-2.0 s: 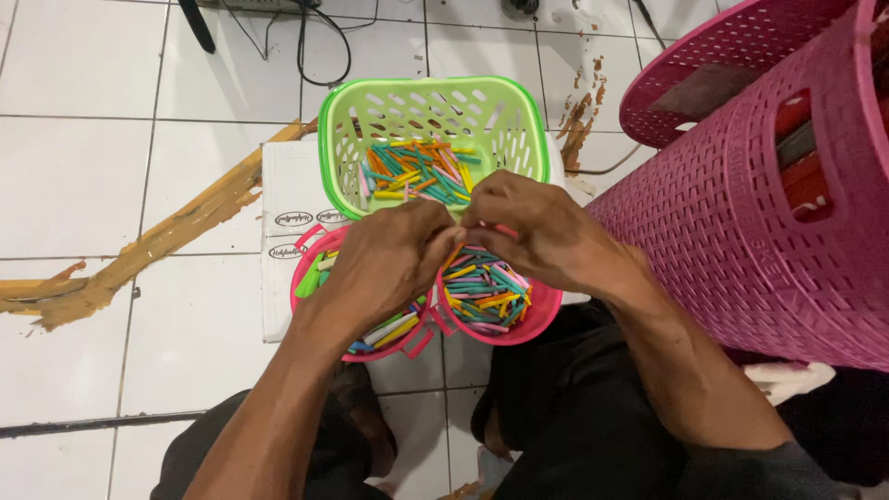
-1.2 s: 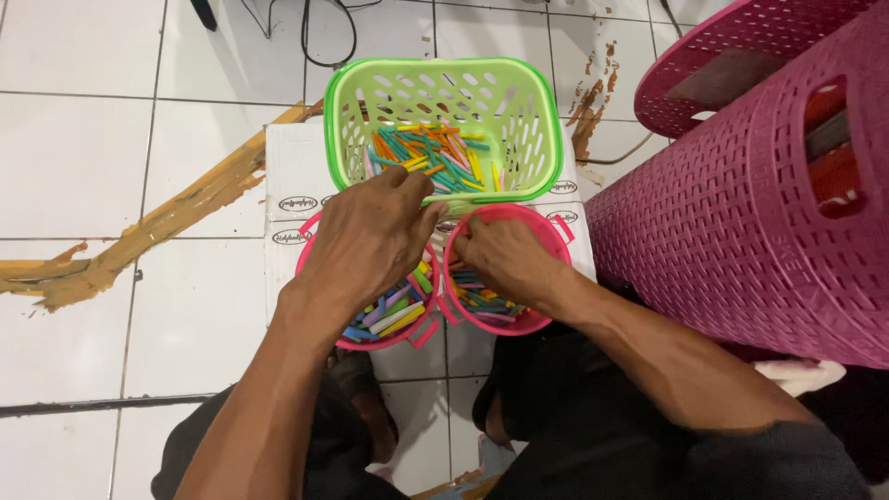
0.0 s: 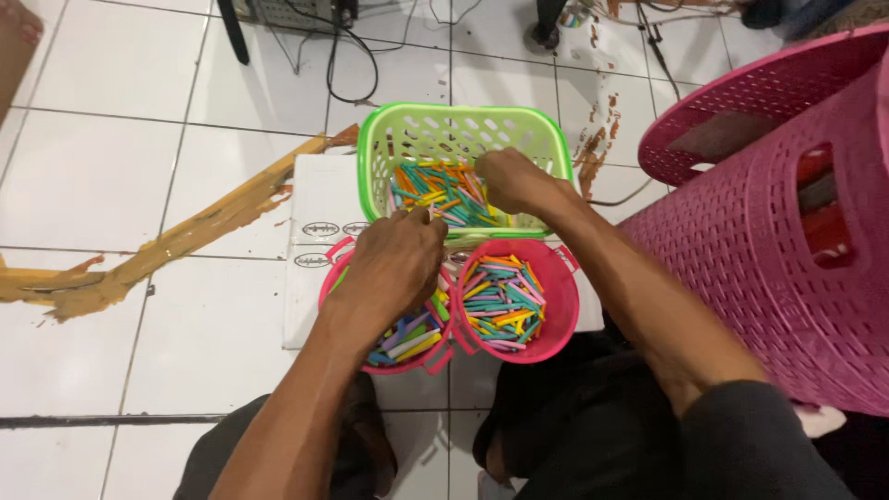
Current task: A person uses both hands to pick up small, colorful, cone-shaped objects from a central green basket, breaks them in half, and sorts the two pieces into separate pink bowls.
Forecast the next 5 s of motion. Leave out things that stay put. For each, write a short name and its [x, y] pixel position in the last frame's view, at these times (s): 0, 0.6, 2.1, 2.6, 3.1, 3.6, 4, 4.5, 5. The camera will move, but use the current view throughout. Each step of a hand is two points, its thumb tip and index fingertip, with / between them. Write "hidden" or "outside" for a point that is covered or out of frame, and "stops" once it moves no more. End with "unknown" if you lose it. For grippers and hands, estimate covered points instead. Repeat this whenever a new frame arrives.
left hand: [434, 258]/[432, 248] [416, 266]/[427, 245] [465, 239]/[474, 228] [470, 237]/[474, 216] [488, 236]/[497, 228] [487, 236]/[481, 225] [483, 243]/[479, 242] [462, 244]/[449, 234] [436, 244]/[429, 240]
right hand: [493, 187]/[478, 183] [486, 191]/[491, 187] [511, 240]/[499, 246] [515, 243]/[502, 247] [500, 247]/[489, 237] [507, 231]/[497, 221] [493, 242]/[495, 238] [509, 290]/[501, 280] [503, 285]/[497, 278]

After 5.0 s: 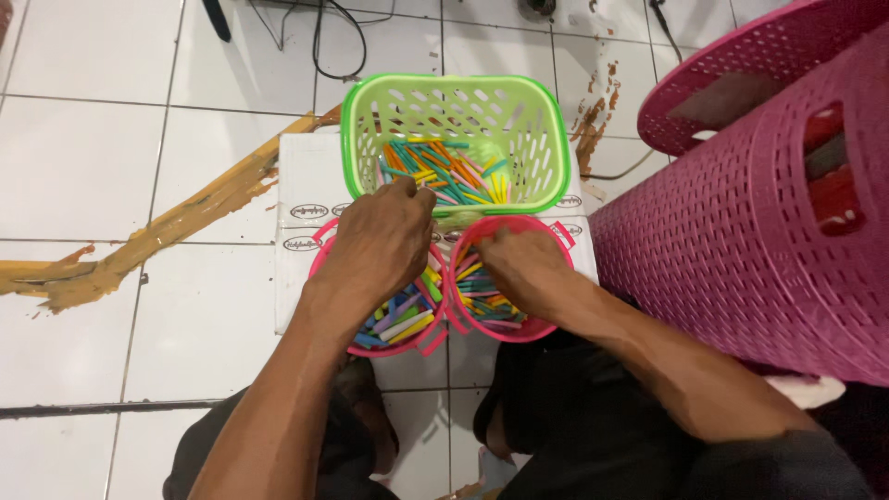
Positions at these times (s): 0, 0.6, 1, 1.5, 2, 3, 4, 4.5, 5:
left hand: [427, 223]/[421, 219] [402, 226]/[409, 217] [396, 227]/[401, 216] [395, 222]/[401, 214] [392, 217]/[396, 209] [381, 207]/[386, 200] [444, 208]/[467, 177] [465, 219]/[474, 204] [473, 216]/[480, 201]
right hand: [498, 264]/[492, 257] [479, 175]/[468, 167] [472, 182]/[470, 175] [449, 205]/[438, 217] [433, 165]/[437, 163] [417, 160]/[419, 159] [488, 211]/[476, 209] [497, 198]/[486, 198] [499, 212]/[493, 196]

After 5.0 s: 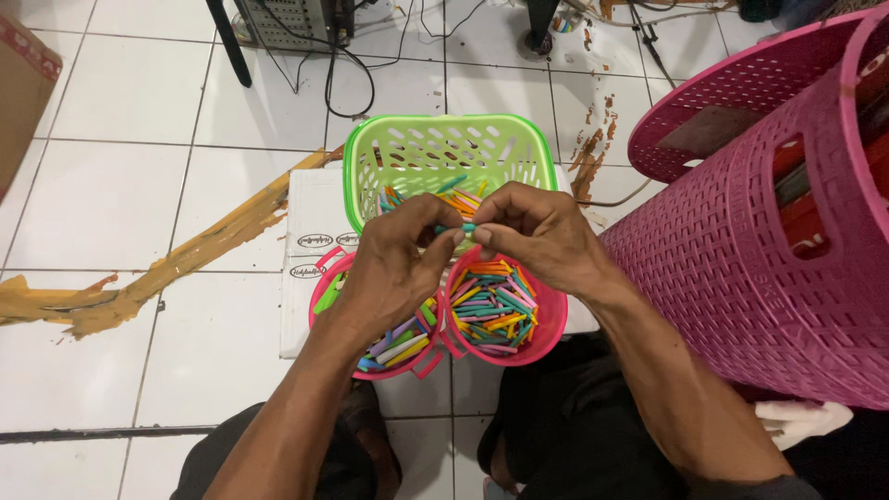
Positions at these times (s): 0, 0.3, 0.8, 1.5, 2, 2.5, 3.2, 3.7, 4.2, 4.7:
left hand: [457, 238]/[463, 224] [452, 230]/[456, 228] [463, 236]/[464, 229] [465, 249]/[475, 238] [450, 237]/[460, 228] [442, 244]/[441, 242] [413, 247]/[406, 245] [421, 253]/[413, 256] stops
right hand: [485, 234]/[479, 219] [478, 245]/[474, 210] [483, 237]/[476, 226] [490, 245]/[476, 240] [492, 261]/[478, 263] [450, 296]/[459, 293] [483, 205]/[485, 216] [457, 219]/[448, 222] [470, 223]/[465, 228] [487, 202]/[482, 208]

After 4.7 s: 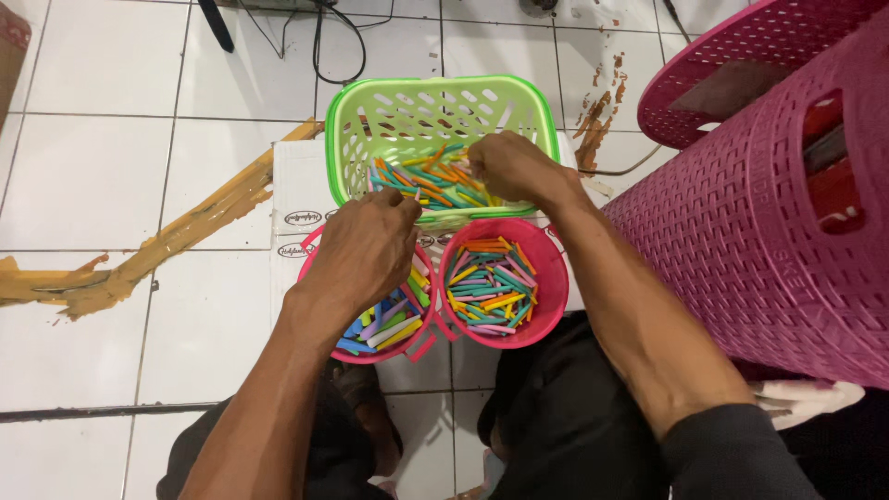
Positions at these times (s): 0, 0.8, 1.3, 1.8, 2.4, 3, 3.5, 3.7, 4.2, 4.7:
pink cone-shaped stick: hidden [451, 194] [445, 186] [438, 182] [446, 182] [437, 176] [439, 182] [439, 188] hidden hidden
left hand: [411, 230]/[404, 232] [434, 205]/[435, 193] [436, 189]/[438, 191] [426, 188]/[426, 189] [427, 194]/[432, 185] [413, 186]/[417, 182] [415, 193]/[420, 188] [422, 197]/[424, 192] [433, 216]/[432, 206] [430, 218]/[430, 210]
right hand: [486, 174]/[481, 181] [461, 200]/[453, 201] [450, 192]/[443, 180] [454, 189]/[450, 175] [442, 193]/[434, 181] [445, 187]/[440, 168] [445, 191]/[438, 177] [441, 192]/[434, 181] [486, 231]/[472, 236] [486, 281]/[470, 272]

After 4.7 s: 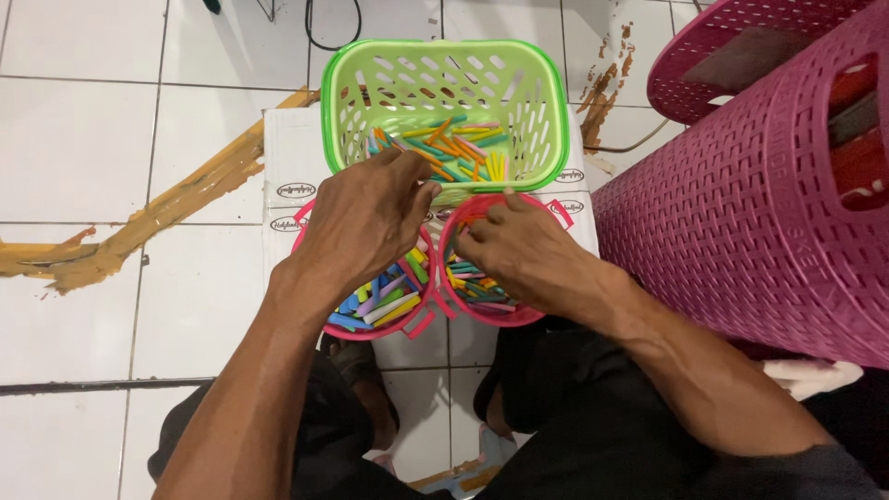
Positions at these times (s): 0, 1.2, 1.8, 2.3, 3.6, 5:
left hand: [430, 189]/[430, 182] [402, 180]/[397, 174] [392, 186]/[389, 186] [387, 183]/[388, 184] [420, 166]/[415, 168] [442, 167]/[440, 162]
right hand: [486, 257]/[470, 248] [495, 232]/[477, 239] [421, 172]/[408, 182] [436, 178]/[434, 176] [493, 151]/[473, 120] [460, 158]/[455, 158]

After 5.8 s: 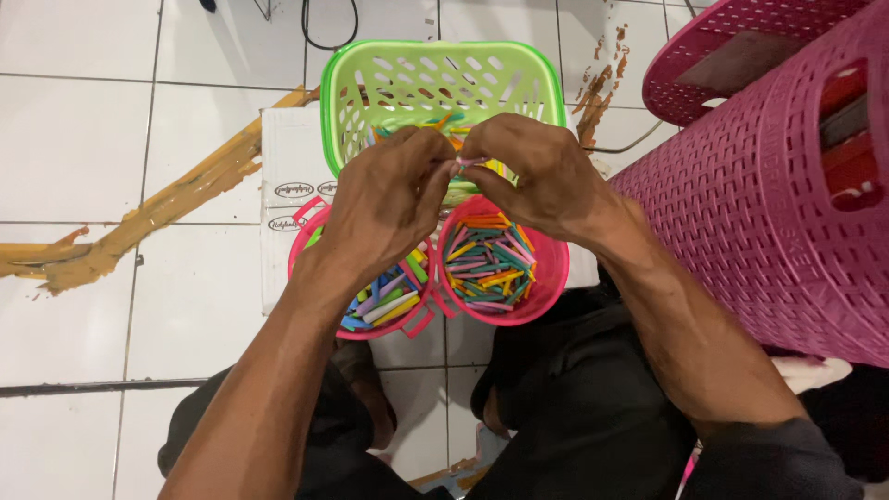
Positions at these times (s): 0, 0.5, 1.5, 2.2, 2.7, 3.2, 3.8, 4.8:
teal cone-shaped stick: hidden hidden hidden hidden hidden hidden [448, 165] [489, 184]
left hand: [451, 166]/[451, 163] [456, 195]/[455, 197] [436, 186]/[431, 192] [390, 161]/[374, 174] [387, 183]/[384, 178] [389, 184]/[384, 177] [410, 175]/[414, 154] [453, 195]/[462, 179]
right hand: [468, 167]/[459, 163] [472, 193]/[477, 190] [505, 283]/[504, 289] [481, 239]/[489, 244] [440, 175]/[440, 170] [438, 166]/[439, 167] [468, 177]/[460, 176] [488, 189]/[483, 164]

